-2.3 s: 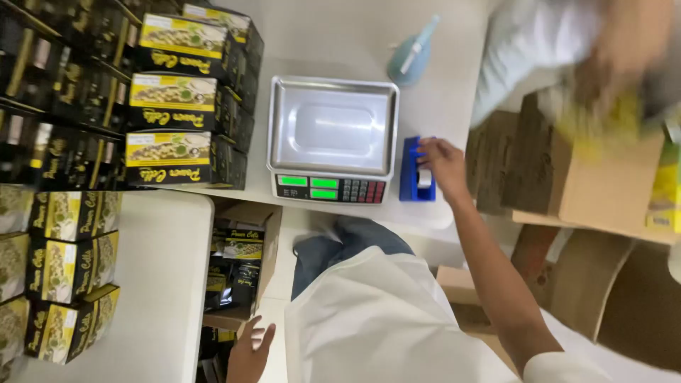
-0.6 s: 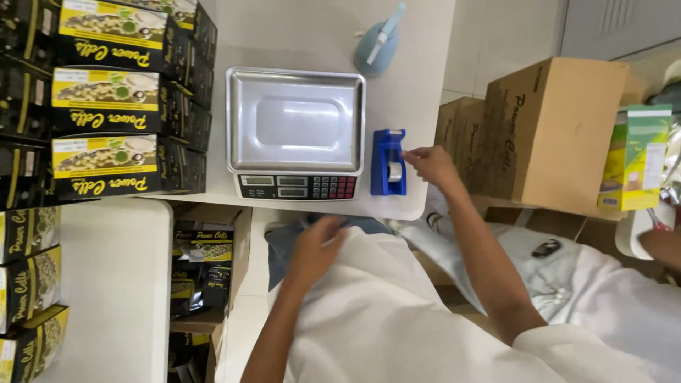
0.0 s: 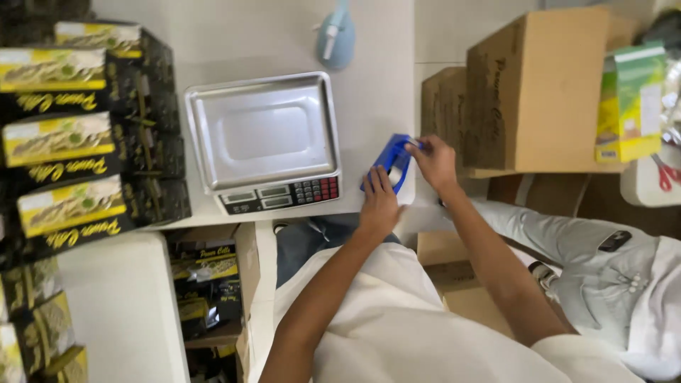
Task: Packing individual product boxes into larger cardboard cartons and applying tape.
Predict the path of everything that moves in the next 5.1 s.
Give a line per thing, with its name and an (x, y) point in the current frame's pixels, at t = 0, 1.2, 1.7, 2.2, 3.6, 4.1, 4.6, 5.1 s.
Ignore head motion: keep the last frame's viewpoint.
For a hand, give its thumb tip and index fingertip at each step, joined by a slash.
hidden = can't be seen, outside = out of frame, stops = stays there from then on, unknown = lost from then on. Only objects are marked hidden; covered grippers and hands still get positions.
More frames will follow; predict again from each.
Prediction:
blue tape dispenser: (390, 164) outside outside outside outside outside outside outside
left hand: (408, 204)/(377, 167) outside outside outside outside outside outside outside
right hand: (405, 147)/(414, 140) outside/(150, 379) outside outside outside outside outside outside

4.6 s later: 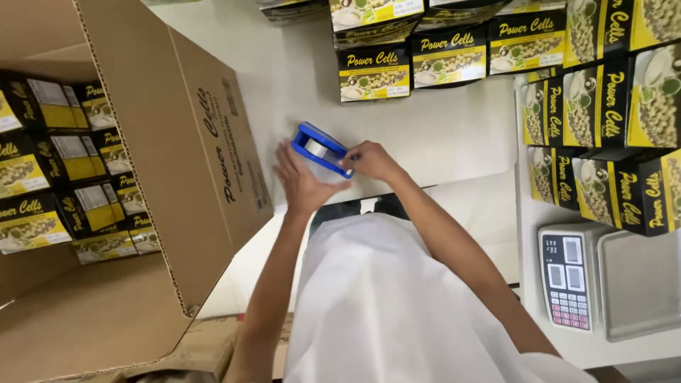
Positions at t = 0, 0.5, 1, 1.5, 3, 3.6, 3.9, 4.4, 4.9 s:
blue tape dispenser: (322, 150) (359, 155) stops
left hand: (348, 183)/(285, 141) (378, 189)/(330, 134) (372, 195)/(329, 136) (366, 193)/(330, 134) (460, 61)/(441, 43) (370, 201)/(355, 184) (368, 192)/(363, 181) stops
right hand: (341, 160)/(346, 159) (379, 198)/(378, 198) (381, 195)/(384, 192) (388, 197)/(389, 193) (457, 88)/(478, 87) (375, 179)/(378, 178) (383, 185)/(383, 187) (382, 192)/(384, 191) (386, 187)/(388, 178)

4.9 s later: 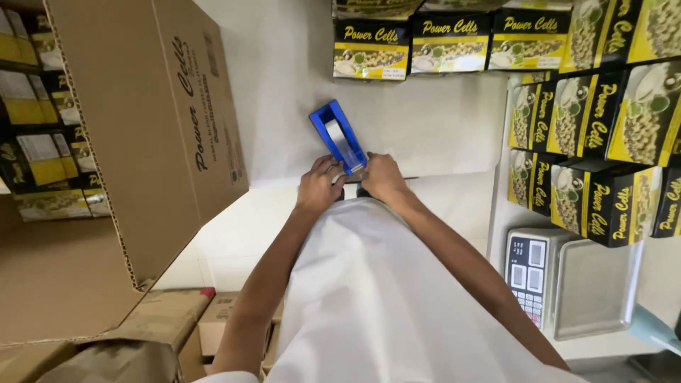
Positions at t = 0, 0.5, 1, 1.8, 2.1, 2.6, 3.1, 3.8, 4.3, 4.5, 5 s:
left hand: (345, 179)/(343, 167) (373, 182)/(370, 172) (507, 136)/(500, 130) (543, 46)/(542, 44) (544, 43)/(530, 19) (365, 139)/(363, 129) (352, 172)/(347, 157) stops
right hand: (365, 175)/(368, 166) (394, 187)/(388, 186) (504, 155)/(483, 136) (513, 71)/(501, 68) (478, 83)/(469, 80) (395, 145)/(386, 145) (363, 163)/(365, 164) (364, 173)/(365, 171) (361, 172)/(371, 167) (364, 170)/(370, 163) (371, 172)/(371, 169)

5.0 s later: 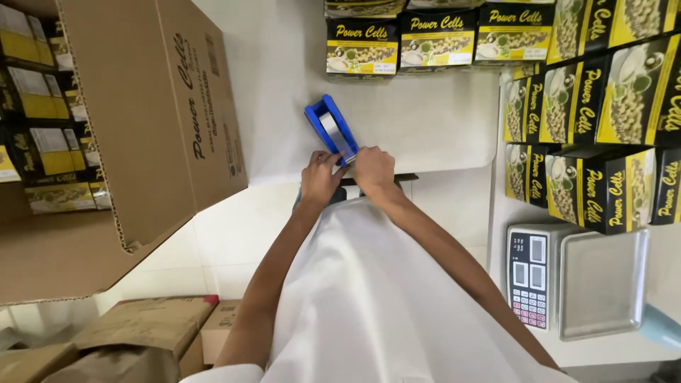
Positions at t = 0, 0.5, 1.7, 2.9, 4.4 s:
strip of clear tape: hidden hidden (360, 164) hidden (544, 53)
left hand: (347, 168)/(342, 156) (347, 167)/(343, 154) (343, 144)/(344, 146) (338, 132)/(337, 136) (569, 35)/(566, 31)
right hand: (364, 166)/(364, 164) (358, 171)/(366, 164) (367, 176)/(370, 176) (364, 177)/(370, 178) (537, 75)/(529, 65)

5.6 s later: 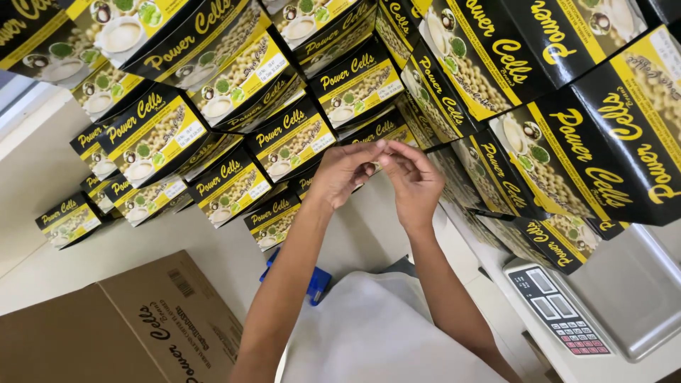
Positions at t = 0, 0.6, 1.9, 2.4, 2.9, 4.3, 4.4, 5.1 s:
strip of clear tape: (381, 152) (377, 159) (374, 144) (372, 128) (374, 130) hidden hidden hidden
left hand: (378, 144)/(384, 148) (371, 156)/(378, 157) (367, 139)/(366, 142) (369, 114)/(363, 111) (378, 119)/(377, 114) (276, 309)/(269, 305) (297, 325)/(284, 318) (315, 310)/(305, 300)
right hand: (387, 158)/(392, 144) (384, 162)/(383, 151) (380, 155)/(380, 147) (382, 162)/(379, 154) (380, 133)/(376, 130) (320, 285)/(322, 279) (312, 293)/(317, 285) (316, 310)/(317, 307)

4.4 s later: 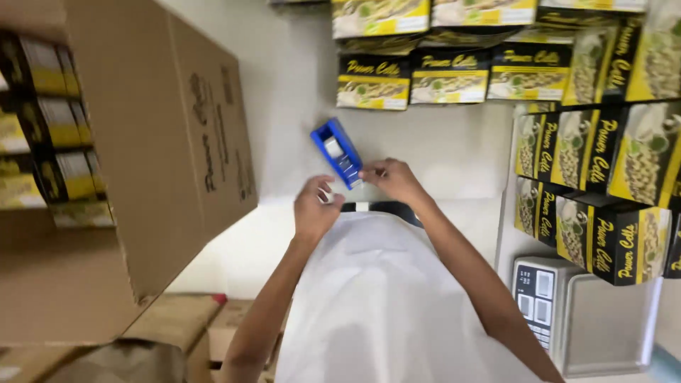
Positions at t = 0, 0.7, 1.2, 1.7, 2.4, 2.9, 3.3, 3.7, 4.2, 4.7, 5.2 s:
left hand: (341, 191)/(331, 177) (348, 192)/(345, 178) (348, 191)/(345, 176) (369, 199)/(368, 188) (497, 56)/(498, 47) outside outside (376, 107)/(372, 111) (354, 192)/(348, 180) stops
right hand: (363, 173)/(366, 171) (359, 191)/(357, 189) (363, 197)/(363, 193) (375, 203)/(370, 198) (482, 77)/(489, 63) (477, 38)/(497, 42) (481, 28)/(505, 40) (383, 154)/(384, 147) (360, 176)/(364, 178) (361, 187)/(363, 186) (371, 191)/(371, 188)

